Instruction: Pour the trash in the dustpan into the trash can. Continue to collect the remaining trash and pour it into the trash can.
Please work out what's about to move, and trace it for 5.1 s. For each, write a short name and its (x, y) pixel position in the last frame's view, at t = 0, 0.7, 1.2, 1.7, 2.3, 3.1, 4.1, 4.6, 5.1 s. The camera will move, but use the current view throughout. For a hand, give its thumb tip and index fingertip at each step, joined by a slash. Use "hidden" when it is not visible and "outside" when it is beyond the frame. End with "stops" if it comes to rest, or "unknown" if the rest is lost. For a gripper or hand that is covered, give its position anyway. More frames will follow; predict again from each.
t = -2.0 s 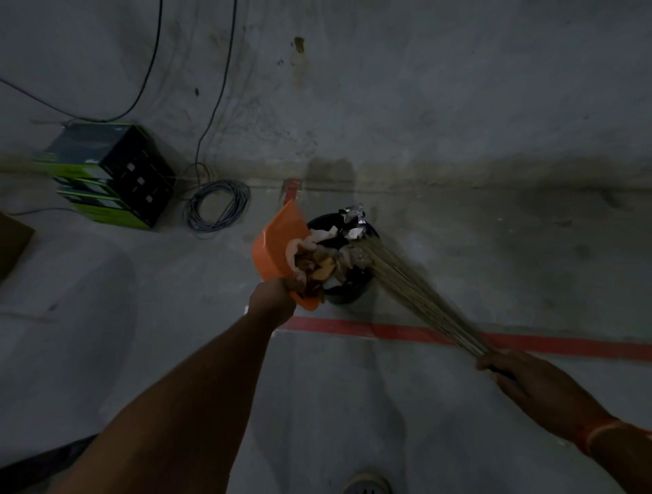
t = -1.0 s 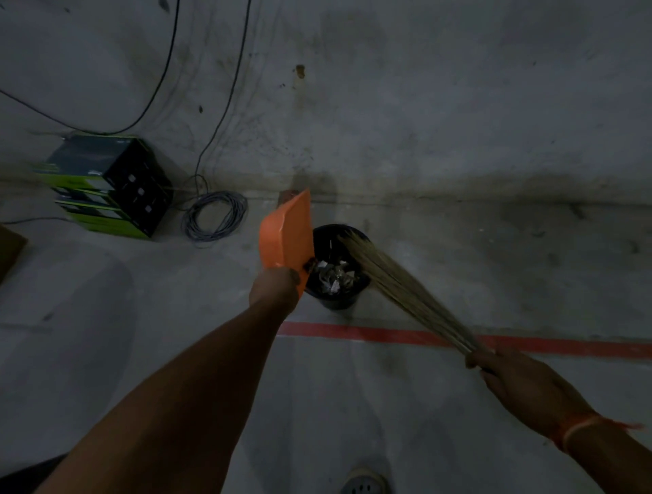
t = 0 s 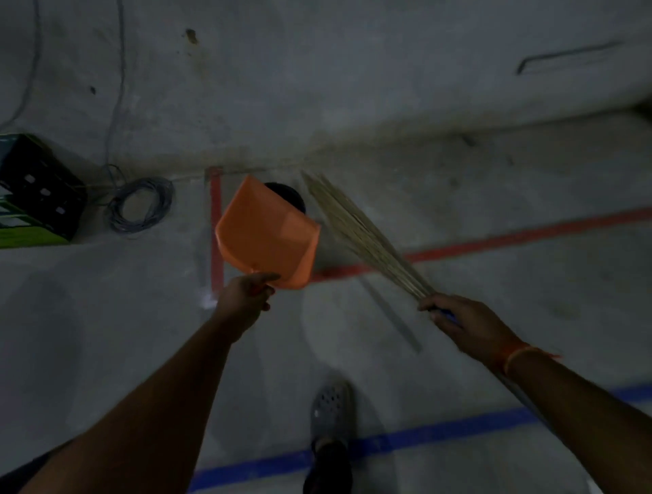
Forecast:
orange plastic dustpan: (267, 234) outside outside outside outside outside outside outside outside
grass broom: (387, 261) outside outside outside outside outside outside outside outside
left hand: (266, 293)/(276, 277) outside outside outside outside outside outside outside outside
right hand: (434, 316)/(421, 309) outside outside outside outside outside outside outside outside

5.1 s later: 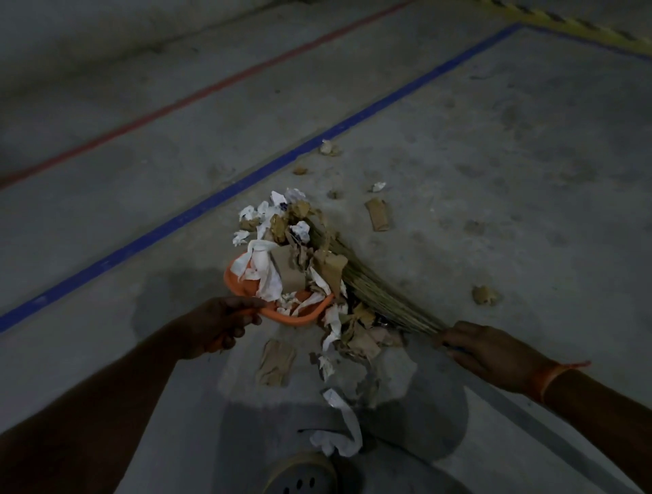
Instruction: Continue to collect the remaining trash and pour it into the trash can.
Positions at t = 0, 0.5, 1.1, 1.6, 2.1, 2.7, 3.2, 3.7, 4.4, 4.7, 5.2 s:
orange plastic dustpan: (279, 285) (133, 208) outside outside outside outside outside outside outside outside outside
grass broom: (392, 304) (300, 198) outside outside outside outside outside outside outside outside outside
pile of paper and cardboard scraps: (287, 260) (183, 209) outside outside outside outside outside outside stops
purple and white wrapper: hidden (213, 163) (116, 183) (32, 201) stops
piece of brown rope: hidden (250, 181) (141, 207) (42, 231) stops
left hand: (249, 319)/(264, 306) (85, 266)/(112, 249) outside outside outside outside outside outside outside outside outside
right hand: (449, 349)/(433, 342) (387, 236)/(375, 251) outside outside outside outside outside outside outside outside outside

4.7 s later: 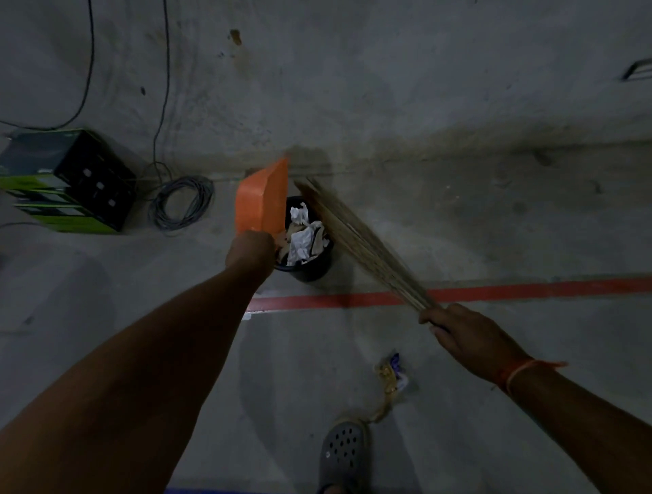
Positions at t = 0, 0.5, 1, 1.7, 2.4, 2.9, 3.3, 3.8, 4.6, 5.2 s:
orange plastic dustpan: (262, 202) (271, 203) (340, 366) outside outside outside outside outside outside outside
grass broom: (385, 267) (401, 267) (563, 485) outside outside hidden hidden outside outside outside
purple and white wrapper: (398, 371) (398, 371) (398, 371) (506, 482) outside outside stops
piece of brown rope: (387, 387) (387, 387) (387, 387) (403, 429) outside outside stops
left hand: (263, 255)/(267, 253) (273, 258)/(282, 246) (332, 474)/(343, 442) outside outside outside outside outside outside outside
right hand: (434, 326)/(420, 316) (447, 334)/(434, 323) outside outside outside unknown

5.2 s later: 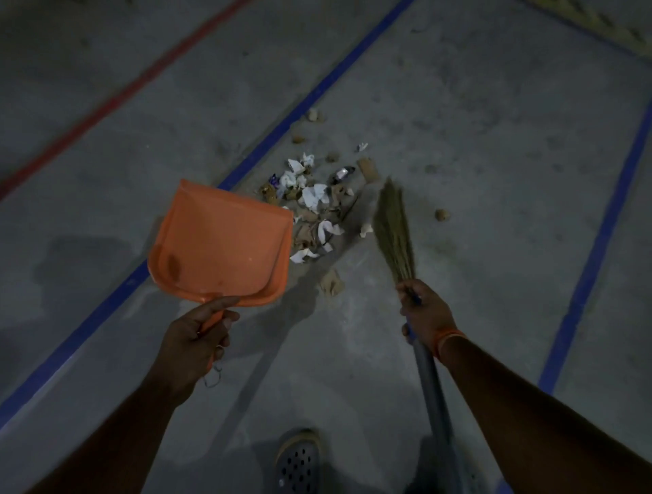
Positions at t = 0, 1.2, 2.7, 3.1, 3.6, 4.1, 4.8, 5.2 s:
orange plastic dustpan: (222, 244) (338, 199) (329, 228) (350, 190) (371, 205) (375, 229) (396, 208) (401, 242)
grass broom: (403, 267) (476, 196) (456, 178) (433, 109) (399, 121) (416, 144) (461, 116) (445, 150)
small heap of paper and cardboard scraps: (311, 204) (311, 204) (342, 179) (374, 139) (356, 149) (375, 162) (392, 149) (392, 149)
shiny black snack wrapper: (342, 174) (342, 174) (359, 142) (375, 118) (337, 146) (298, 170) (277, 171) (277, 171)
piece of brown rope: (268, 193) (268, 193) (268, 193) (268, 193) (268, 193) (261, 213) (251, 222) (251, 222)
left hand: (228, 321)/(237, 300) (366, 259)/(365, 245) (378, 274)/(369, 257) (399, 226)/(385, 214) (417, 225)/(404, 216) (425, 248)/(410, 240) (447, 230)/(431, 221) (454, 258)/(435, 251)
right hand: (401, 294)/(398, 290) (487, 215)/(481, 215) (482, 193)/(474, 193) (453, 119)/(447, 121) (421, 122)/(417, 126) (448, 138)/(439, 144) (483, 121)/(479, 124) (474, 149)/(466, 154)

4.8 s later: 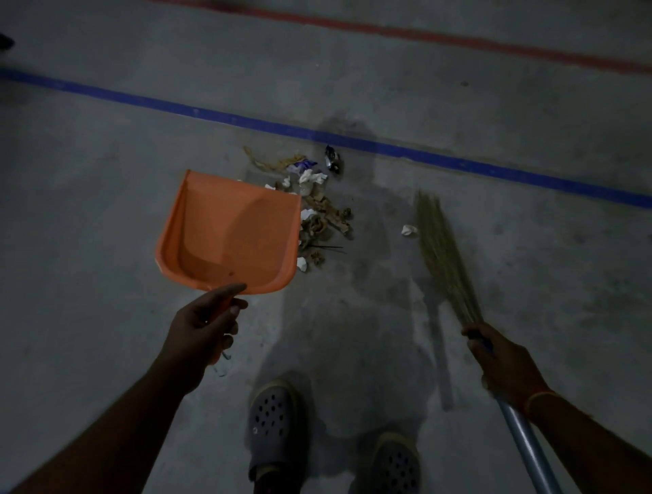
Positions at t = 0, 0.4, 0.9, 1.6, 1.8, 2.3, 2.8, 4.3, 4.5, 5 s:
orange plastic dustpan: (230, 233) (183, 249) (93, 268) (131, 260) (176, 260) (227, 252) (313, 303) (344, 272) (345, 273) (340, 270)
grass broom: (464, 306) (389, 296) (287, 298) (350, 268) (375, 243) (385, 183) (408, 159) (393, 220) (400, 227) (396, 232)
small heap of paper and cardboard scraps: (318, 209) (318, 209) (272, 215) (295, 195) (287, 209) (304, 200) (304, 200) (312, 248) (310, 264) (306, 276)
shiny black snack wrapper: (333, 160) (333, 160) (333, 160) (333, 160) (333, 160) hidden hidden (335, 248) (326, 262) (317, 270)
purple and white wrapper: (305, 165) (305, 165) (305, 165) (305, 165) (305, 165) (305, 165) (305, 165) (304, 212) (304, 224) (304, 224)
left hand: (236, 312)/(241, 287) (195, 328)/(199, 302) (132, 342)/(131, 315) (157, 334)/(159, 308) (190, 330)/(192, 306) (245, 310)/(246, 291) (344, 350)/(340, 335) (358, 307)/(355, 293) (360, 305)/(356, 291) (356, 305)/(350, 291)
right hand: (474, 341)/(465, 336) (410, 336)/(399, 329) (317, 334)/(310, 329) (385, 307)/(373, 300) (406, 281)/(396, 275) (413, 211)/(403, 209) (440, 172)/(433, 173) (433, 216)/(424, 219) (443, 222)/(433, 226) (446, 223)/(436, 226)

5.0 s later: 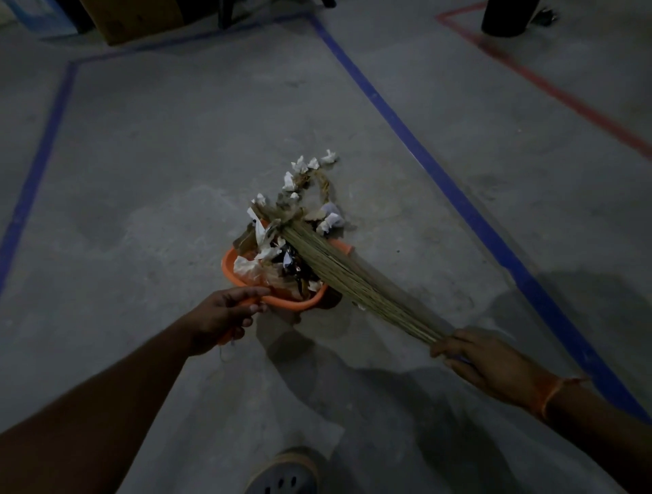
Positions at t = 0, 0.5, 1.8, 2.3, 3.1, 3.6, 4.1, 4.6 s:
orange plastic dustpan: (283, 265) (270, 256) (176, 303) (170, 306) (186, 293) (175, 303) (139, 386) (206, 396)
grass broom: (377, 299) (381, 293) (359, 183) (359, 208) (299, 274) (309, 275) (338, 279) (418, 315)
small heap of paper and cardboard scraps: (275, 255) (266, 249) (186, 305) (181, 307) (200, 288) (192, 300) (164, 368) (220, 374)
shiny black snack wrapper: (293, 265) (284, 258) (189, 300) (183, 305) (198, 295) (170, 315) (116, 403) hidden
left hand: (254, 309)/(269, 294) (247, 306)/(262, 290) (121, 364)/(135, 349) (112, 366)/(130, 349) (150, 345)/(166, 327) (145, 370)/(161, 348) (77, 486)/(101, 456) (148, 489)/(168, 457)
right hand: (445, 360)/(430, 350) (456, 360)/(437, 349) (389, 215)/(383, 215) (389, 240)/(386, 238) (352, 293)/(344, 295) (380, 313)/(367, 311) (400, 322)/(386, 312) (475, 374)/(460, 374)

